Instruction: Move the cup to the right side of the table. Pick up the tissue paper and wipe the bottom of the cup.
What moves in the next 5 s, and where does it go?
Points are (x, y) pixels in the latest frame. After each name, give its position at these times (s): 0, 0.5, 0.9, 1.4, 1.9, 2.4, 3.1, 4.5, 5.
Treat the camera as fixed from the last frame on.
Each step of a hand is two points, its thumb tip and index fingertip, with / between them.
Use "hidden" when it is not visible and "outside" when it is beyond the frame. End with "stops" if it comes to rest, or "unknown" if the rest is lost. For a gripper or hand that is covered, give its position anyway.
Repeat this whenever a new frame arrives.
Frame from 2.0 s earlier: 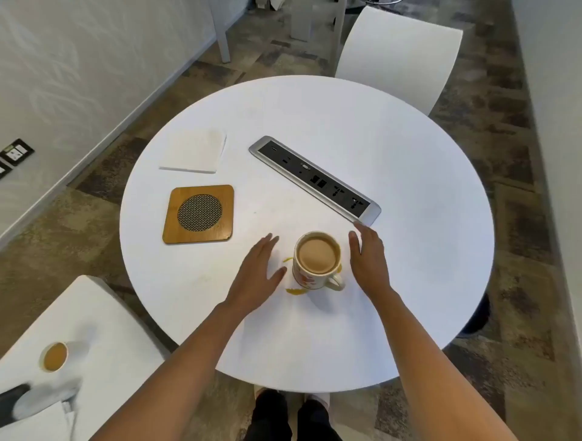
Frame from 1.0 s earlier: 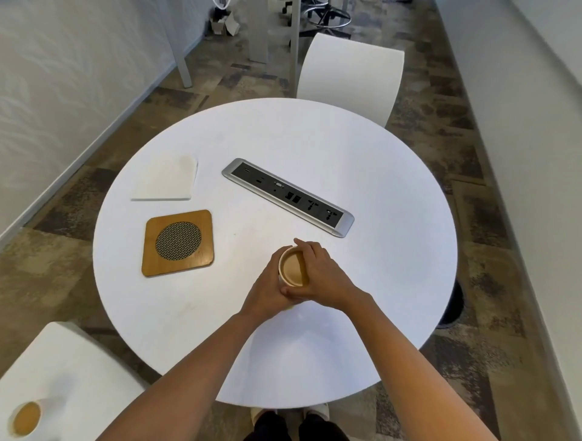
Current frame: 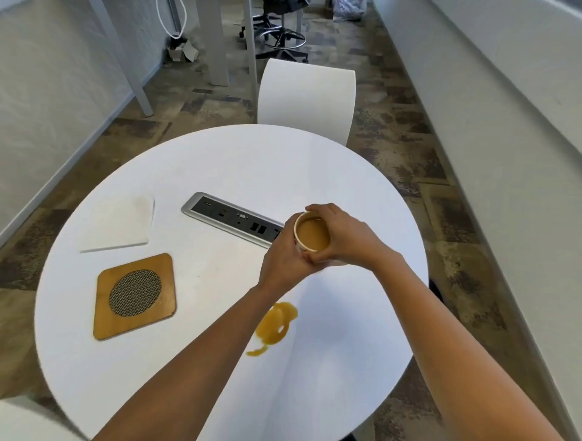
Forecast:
white mug with red hearts: (313, 235) (342, 176) (341, 174) (338, 182) (338, 182) (339, 189) stops
white tissue paper: (118, 223) (118, 223) (118, 223) (118, 223) (118, 223) (118, 223) (118, 223) (124, 223) (129, 218)
left hand: (338, 261)/(314, 215) (366, 190)/(341, 157) (363, 183)/(340, 156) (359, 189)/(338, 164) (356, 193)/(337, 166) (306, 193)/(304, 179) (137, 214)/(137, 203) (100, 229)/(89, 228) (88, 216)/(89, 219)
right hand: (304, 256)/(305, 207) (338, 191)/(334, 153) (338, 186)/(333, 155) (337, 191)/(332, 162) (335, 191)/(331, 162) (318, 154)/(316, 149) (160, 193)/(163, 192) (145, 222)/(146, 220) (146, 219)/(151, 216)

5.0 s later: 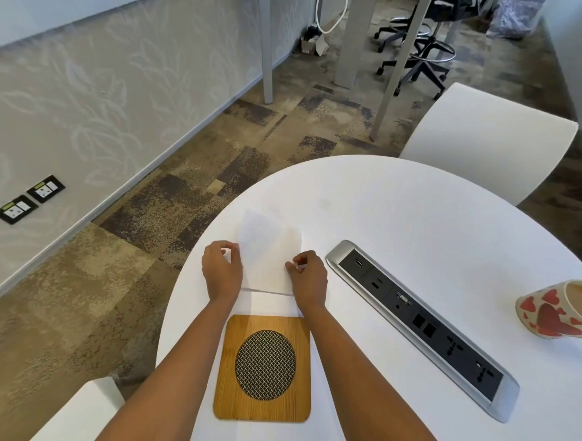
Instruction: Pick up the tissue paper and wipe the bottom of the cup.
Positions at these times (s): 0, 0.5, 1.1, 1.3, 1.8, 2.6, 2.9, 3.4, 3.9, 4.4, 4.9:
white mug with red hearts: (552, 310) (552, 310) (552, 310) (552, 310) (552, 310) (563, 307) (560, 306) (548, 304) (575, 302) outside outside
white tissue paper: (268, 252) (282, 214) (366, 241) (403, 258) (509, 289) outside outside outside outside outside outside
left hand: (234, 244)/(233, 245) (244, 217)/(242, 221) (358, 251)/(324, 252) (406, 269)/(385, 259) (515, 292)/(494, 285) outside/(580, 282) outside outside/(566, 282) outside outside outside
right hand: (290, 263)/(295, 260) (335, 239)/(322, 249) (400, 269)/(392, 247) (445, 286)/(436, 266) (564, 313)/(571, 301) outside outside outside outside outside outside

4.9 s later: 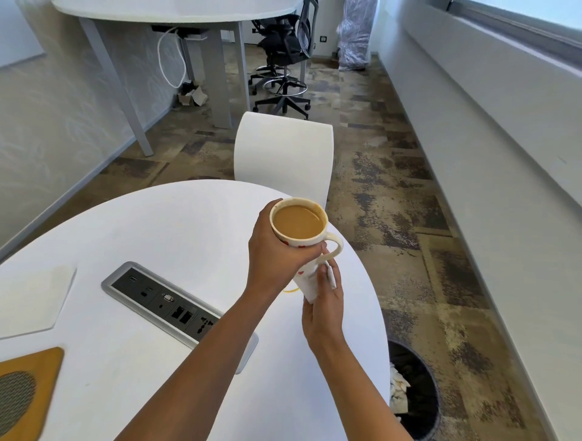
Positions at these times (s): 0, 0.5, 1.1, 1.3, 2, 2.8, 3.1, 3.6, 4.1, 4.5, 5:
white mug with red hearts: (299, 233) (316, 241) (308, 236) (309, 236) (303, 233) (301, 229) (306, 231) (296, 227) (280, 224) (279, 223) (288, 227)
white tissue paper: (312, 281) (312, 290) (300, 298) (308, 294) (311, 286) (306, 288) (305, 286) (294, 295) (327, 269) stops
left hand: (327, 248)/(289, 202) (344, 255)/(305, 205) (334, 249)/(297, 202) (334, 250)/(298, 202) (332, 249)/(292, 197) (330, 245)/(290, 194) (336, 246)/(295, 196) (324, 241)/(286, 191) (309, 234)/(267, 188) (308, 232)/(266, 187) (321, 238)/(277, 190)
right hand: (319, 264)/(318, 249) (316, 252)/(304, 242) (295, 278)/(291, 268) (306, 280)/(303, 265) (309, 261)/(304, 255) (306, 266)/(306, 249) (304, 249)/(298, 241) (293, 272)/(284, 258) (323, 264)/(326, 244) (336, 255)/(324, 245) (314, 254)/(322, 242)

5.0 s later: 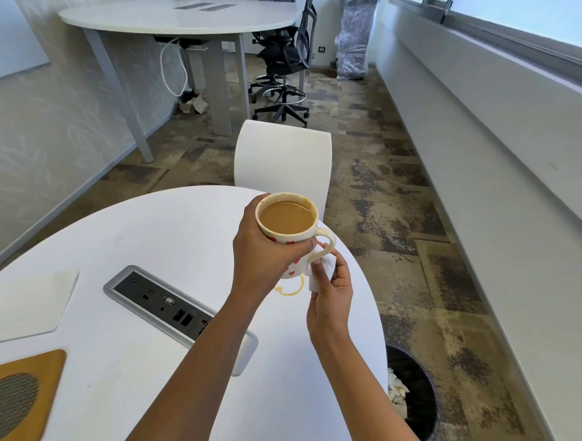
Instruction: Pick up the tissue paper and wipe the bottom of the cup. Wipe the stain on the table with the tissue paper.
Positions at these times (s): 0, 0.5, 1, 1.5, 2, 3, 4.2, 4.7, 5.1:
white mug with red hearts: (287, 230) (299, 231) (291, 227) (285, 228) (270, 231) (249, 234) (241, 234) stops
white tissue paper: (321, 271) (303, 283) (284, 294) (292, 279) (276, 292) (279, 296) (306, 281) (300, 298) (293, 298)
left hand: (319, 240)/(278, 194) (329, 246)/(289, 195) (320, 240)/(280, 192) (314, 240)/(275, 195) (296, 242)/(259, 202) (270, 244)/(238, 212) (263, 241)/(231, 211) stops
right hand: (312, 257)/(320, 245) (307, 244)/(296, 232) (281, 276)/(275, 261) (296, 254)/(293, 248) (277, 276)/(273, 268) (284, 308)/(280, 289) (314, 290)/(310, 272) (309, 306)/(297, 290) (309, 289)/(303, 272)

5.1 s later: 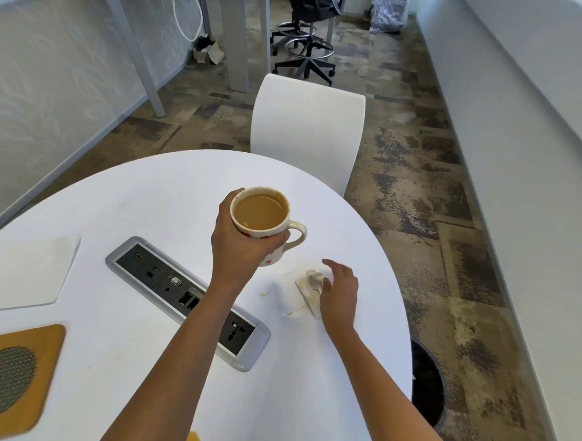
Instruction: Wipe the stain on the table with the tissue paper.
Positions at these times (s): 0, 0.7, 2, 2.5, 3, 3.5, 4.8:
white mug with red hearts: (262, 223) (258, 223) (265, 223) (275, 225) (269, 223) (262, 219) (287, 247)
white tissue paper: (311, 290) (304, 275) hidden hidden (245, 304) (292, 220) (409, 264)
left hand: (290, 234)/(250, 191) (284, 234)/(245, 193) (293, 235)/(255, 193) (303, 239)/(266, 193) (297, 234)/(259, 192) (288, 230)/(255, 191) (311, 259)/(282, 225)
right hand: (331, 283)/(324, 262) (324, 299)/(304, 274) (376, 298)/(365, 266) (333, 339)/(313, 317) (266, 307)/(246, 293) (296, 235)/(290, 219) (409, 273)/(414, 258)

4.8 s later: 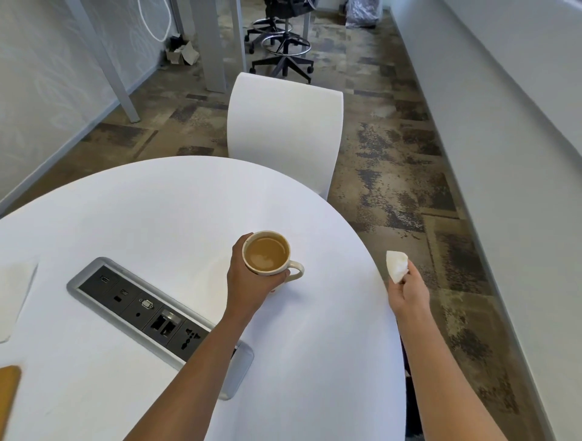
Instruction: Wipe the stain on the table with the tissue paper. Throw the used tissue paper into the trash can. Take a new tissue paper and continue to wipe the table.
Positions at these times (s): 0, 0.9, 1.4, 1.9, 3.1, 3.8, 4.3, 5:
white mug with red hearts: (267, 259) (278, 266) stops
white tissue paper: (397, 266) (434, 303) (447, 334) (445, 375) hidden hidden hidden hidden
left hand: (292, 271)/(259, 236) (300, 275)/(252, 239) (362, 329)/(361, 301) (357, 337)/(357, 312) (228, 341)/(239, 321) outside outside outside
right hand: (397, 276)/(401, 259) (434, 300)/(430, 299) (458, 350)/(451, 330) (463, 381)/(463, 369) (285, 318)/(287, 315) outside outside/(17, 294) outside/(47, 286)

